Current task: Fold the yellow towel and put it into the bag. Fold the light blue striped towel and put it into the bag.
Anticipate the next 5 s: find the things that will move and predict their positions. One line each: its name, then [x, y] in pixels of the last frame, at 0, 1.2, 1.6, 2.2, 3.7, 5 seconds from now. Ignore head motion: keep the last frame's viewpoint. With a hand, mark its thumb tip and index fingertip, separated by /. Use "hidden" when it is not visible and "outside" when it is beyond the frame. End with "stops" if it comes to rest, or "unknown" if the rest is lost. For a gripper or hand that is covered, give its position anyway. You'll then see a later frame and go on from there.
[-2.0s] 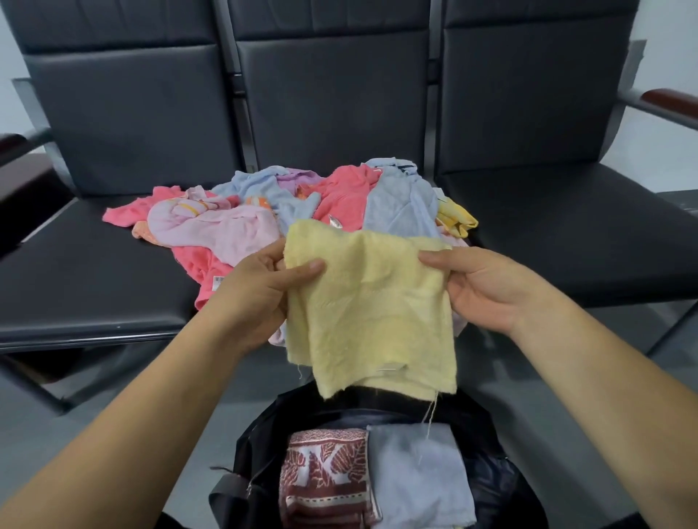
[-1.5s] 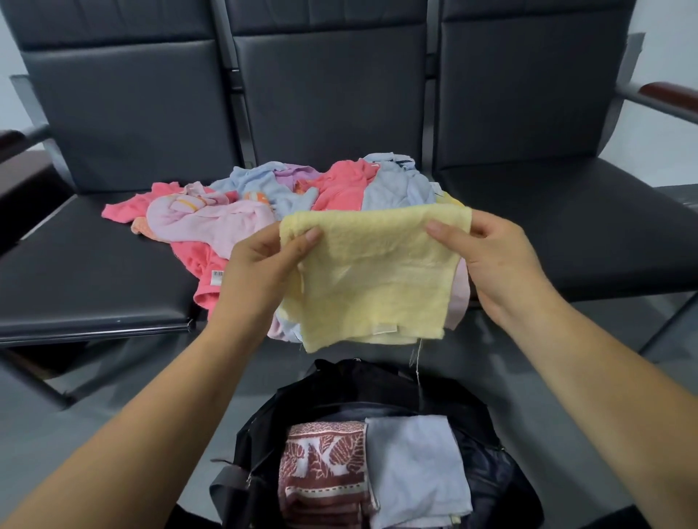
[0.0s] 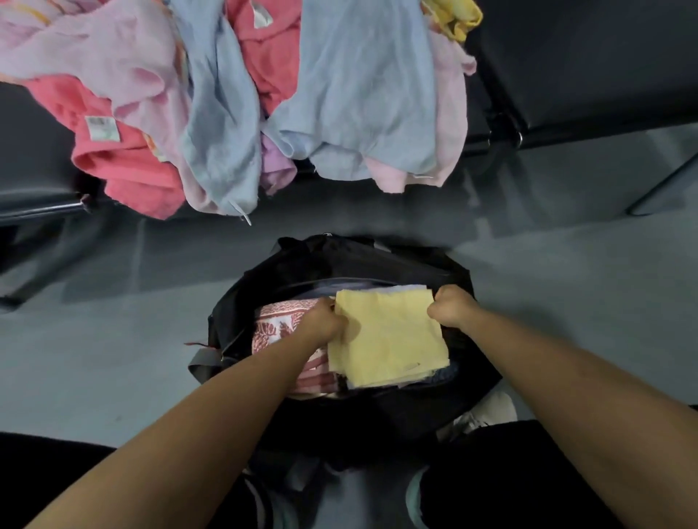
yellow towel: [389, 336] [388, 351] stops
light blue striped towel: [360, 82] [361, 44] [341, 30] [359, 19] [352, 52] [276, 155]
left hand: [345, 320]/[336, 309] [233, 120]/[226, 108] [270, 28]/[294, 72] [211, 85]/[181, 91] unknown
right hand: [438, 313]/[438, 313] [355, 95]/[364, 104] [274, 58]/[281, 63] [483, 28]/[464, 27] unknown

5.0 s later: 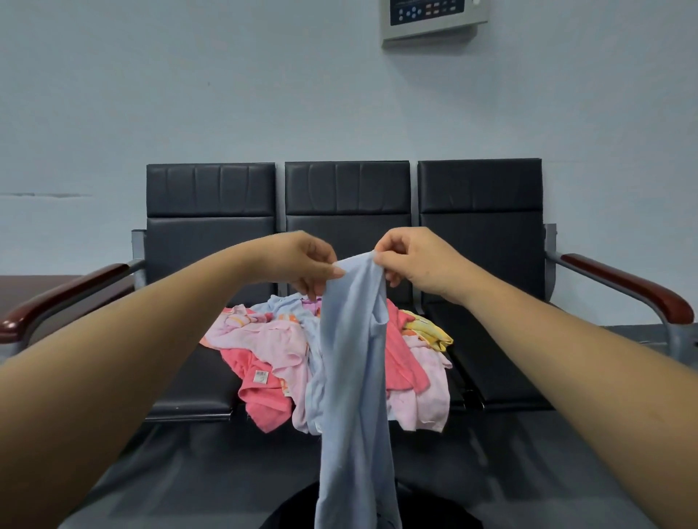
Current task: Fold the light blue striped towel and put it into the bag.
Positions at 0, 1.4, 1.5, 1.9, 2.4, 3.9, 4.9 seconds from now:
light blue striped towel: [356, 398] [347, 380] [351, 379] [367, 379] [383, 397] [368, 395] [368, 389]
left hand: [342, 272]/[334, 282] [313, 242]/[314, 245] [316, 243]/[318, 252] [343, 333]/[344, 336] [386, 397]/[383, 402] [363, 344]/[366, 342] [328, 337]/[334, 339]
right hand: [380, 257]/[377, 262] [408, 250]/[399, 251] [407, 250]/[396, 254] [402, 252]/[392, 254] [404, 289]/[395, 293] [398, 343]/[383, 337] [405, 339]/[393, 334]

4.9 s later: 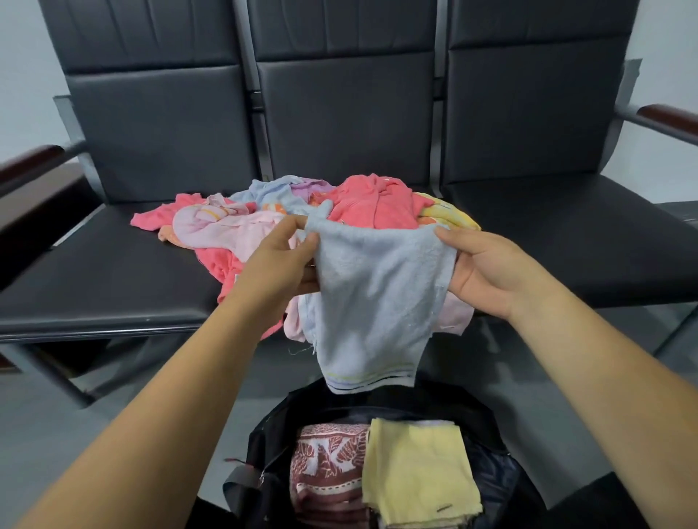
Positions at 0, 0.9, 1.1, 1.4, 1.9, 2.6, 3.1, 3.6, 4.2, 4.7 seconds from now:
light blue striped towel: [376, 303] [383, 320] [376, 317] [398, 309] [371, 296] [389, 340] [375, 322] [394, 340] [388, 333] [383, 305]
left hand: [316, 235]/[326, 237] [320, 242]/[326, 224] [321, 243]/[323, 238] [327, 238]/[329, 230] [311, 223]/[309, 215] [332, 262]/[332, 233] [338, 284]/[348, 273] [354, 288]/[354, 255] [350, 269]/[347, 251] [341, 259]/[334, 266]
right hand: [431, 234]/[412, 227] [438, 232]/[419, 218] [442, 232]/[437, 226] [435, 230]/[417, 219] [438, 215]/[436, 208] [405, 267]/[422, 213] [403, 282]/[397, 271] [415, 260]/[407, 250] [422, 247]/[422, 238] [414, 259]/[420, 249]

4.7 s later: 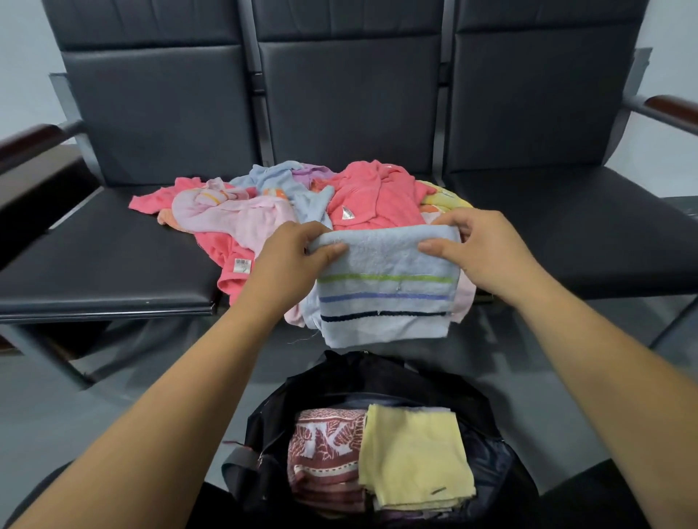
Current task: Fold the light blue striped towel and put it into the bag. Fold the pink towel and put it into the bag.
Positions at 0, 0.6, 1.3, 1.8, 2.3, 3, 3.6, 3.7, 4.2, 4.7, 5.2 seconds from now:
light blue striped towel: [386, 286] [404, 368] [417, 455] [427, 439] stops
pink towel: [375, 199] [375, 199] [375, 199] [375, 199] [375, 221] [392, 219] [449, 199] [482, 180] [510, 350] [407, 351] [420, 346]
left hand: [343, 242]/[336, 250] [367, 315]/[359, 329] [384, 420]/[362, 414] [391, 321]/[388, 329] [339, 290]/[338, 267] [371, 231]/[371, 225] [388, 179]/[406, 177] [398, 160]/[417, 180] [479, 165]/[455, 148] [272, 133]/[286, 106] [270, 132]/[265, 126]
right hand: [416, 244]/[423, 234] [430, 325]/[441, 331] [445, 427]/[458, 429] [399, 332]/[405, 340] [415, 262]/[424, 262] [406, 229]/[419, 227] [494, 131]/[487, 130] [505, 95]/[496, 109] [465, 121]/[438, 71] [539, 211]/[535, 221] [553, 190]/[538, 177]

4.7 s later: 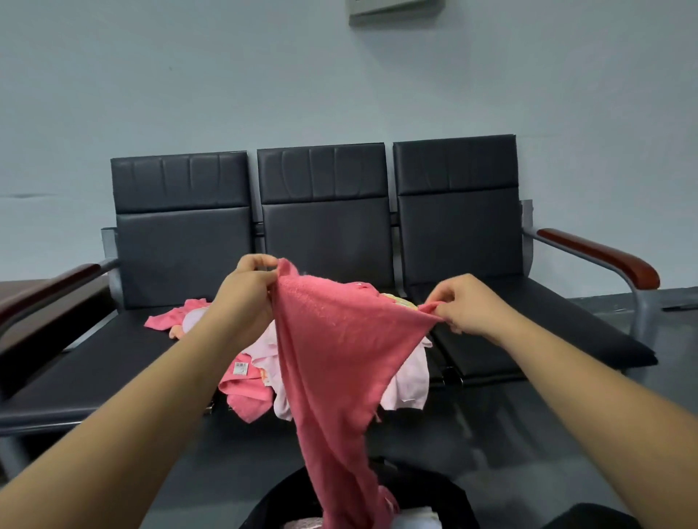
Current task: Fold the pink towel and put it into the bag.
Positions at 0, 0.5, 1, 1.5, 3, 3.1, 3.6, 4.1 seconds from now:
pink towel: [340, 382] [352, 380] [360, 337] [353, 364] [364, 368] [362, 357] [360, 364] [343, 388]
left hand: [276, 278]/[284, 266] [274, 277]/[271, 273] [253, 221]/[251, 227] [235, 249]/[255, 255] [307, 267]/[294, 276] [310, 219]/[302, 228] [300, 239]/[296, 232] [326, 260]/[321, 267]
right hand: [429, 313]/[426, 318] [432, 301]/[423, 294] [437, 214]/[437, 210] [421, 242]/[431, 234] [395, 237]/[396, 245] [403, 201]/[398, 208] [394, 226]/[396, 208] [343, 286]/[338, 282]

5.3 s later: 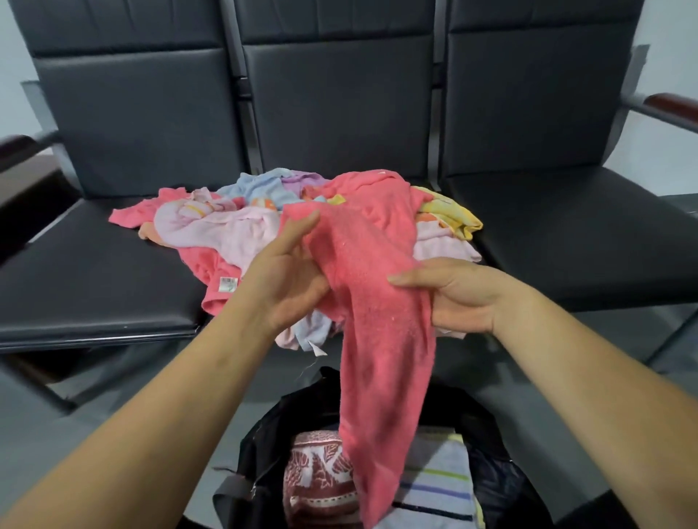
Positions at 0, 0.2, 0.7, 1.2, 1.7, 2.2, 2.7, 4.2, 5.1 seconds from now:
pink towel: [382, 344] [384, 336] [386, 323] [377, 316] [375, 319] [381, 309] [379, 309] [383, 345] [370, 330]
left hand: [327, 216]/[347, 217] [381, 277]/[376, 293] [346, 237]/[359, 233] [314, 248]/[325, 242] [323, 245]/[333, 223] [314, 234]/[324, 231] [317, 240]/[319, 253] [331, 292]/[344, 273] [332, 279]/[343, 278]
right hand: [386, 277]/[366, 276] [400, 240]/[380, 234] [439, 219]/[419, 210] [423, 233]/[410, 218] [432, 232]/[417, 208] [437, 216]/[418, 202] [432, 225]/[422, 212] [397, 311]/[390, 276] [398, 279]/[402, 266]

